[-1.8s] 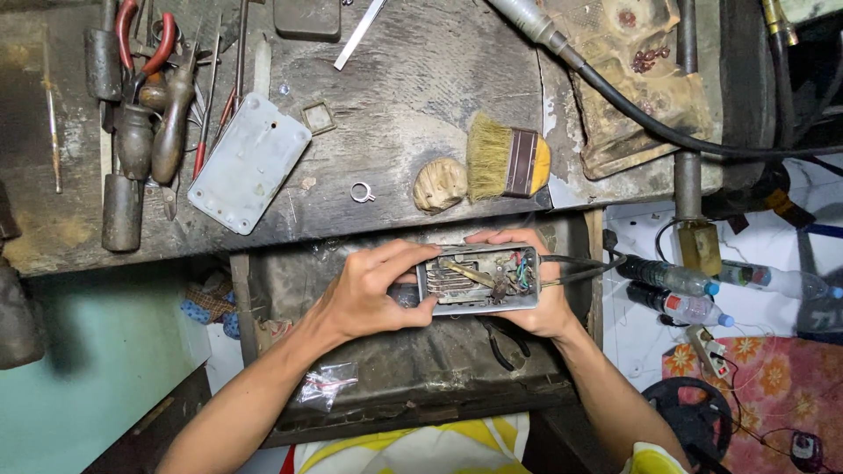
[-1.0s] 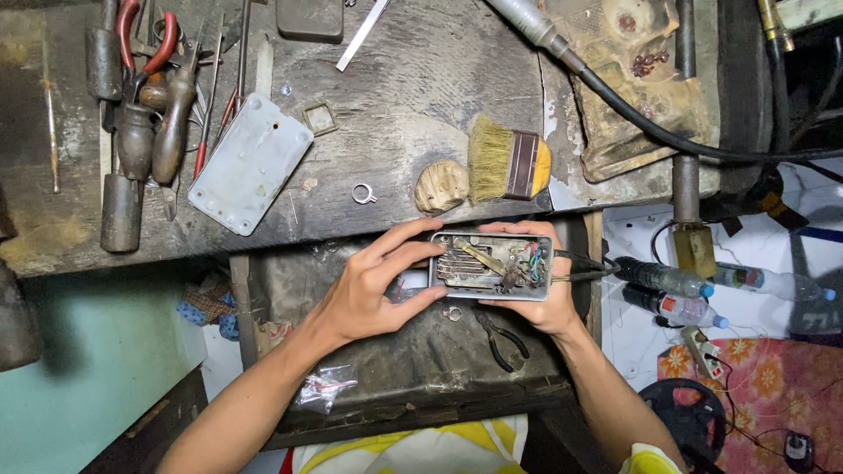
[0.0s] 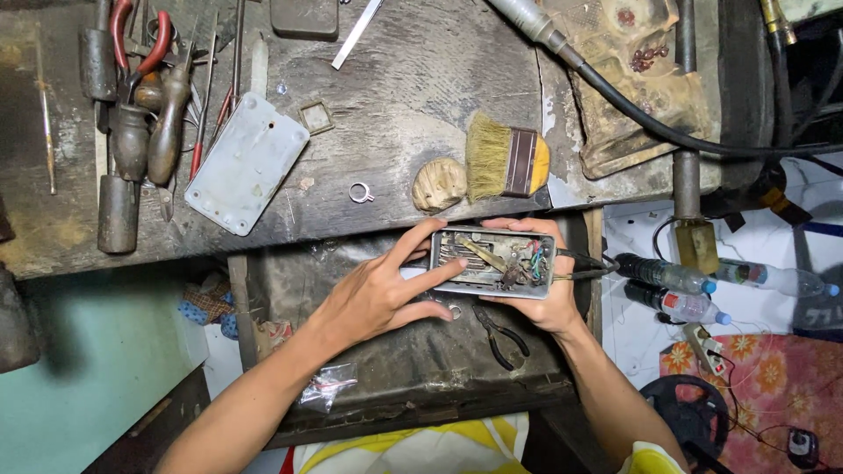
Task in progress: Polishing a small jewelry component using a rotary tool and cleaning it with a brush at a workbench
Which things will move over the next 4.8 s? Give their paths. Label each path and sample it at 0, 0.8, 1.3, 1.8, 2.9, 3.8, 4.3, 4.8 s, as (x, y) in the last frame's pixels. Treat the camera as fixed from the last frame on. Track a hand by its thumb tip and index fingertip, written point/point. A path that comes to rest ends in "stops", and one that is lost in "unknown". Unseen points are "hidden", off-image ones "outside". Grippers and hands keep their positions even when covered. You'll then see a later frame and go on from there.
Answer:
left hand: (449, 318)/(458, 266) (447, 322)/(459, 275) (440, 301)/(437, 277) (437, 296)/(440, 271) (439, 299)/(442, 275) (432, 286)/(438, 262) stops

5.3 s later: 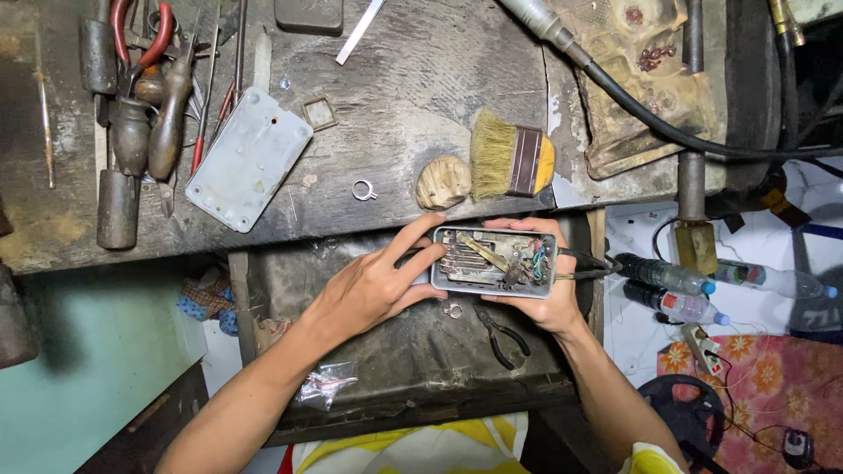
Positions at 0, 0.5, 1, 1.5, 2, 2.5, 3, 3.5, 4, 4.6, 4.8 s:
left hand: (441, 294)/(444, 253) (445, 303)/(447, 235) (442, 302)/(449, 236) (453, 311)/(451, 239) (442, 280)/(450, 248) (446, 269)/(457, 250) (442, 274)/(452, 252) (437, 276)/(445, 249) stops
right hand: (477, 302)/(514, 229) (497, 314)/(521, 236) (492, 313)/(519, 234) (494, 314)/(518, 238) (489, 316)/(513, 236) (484, 314)/(513, 238) stops

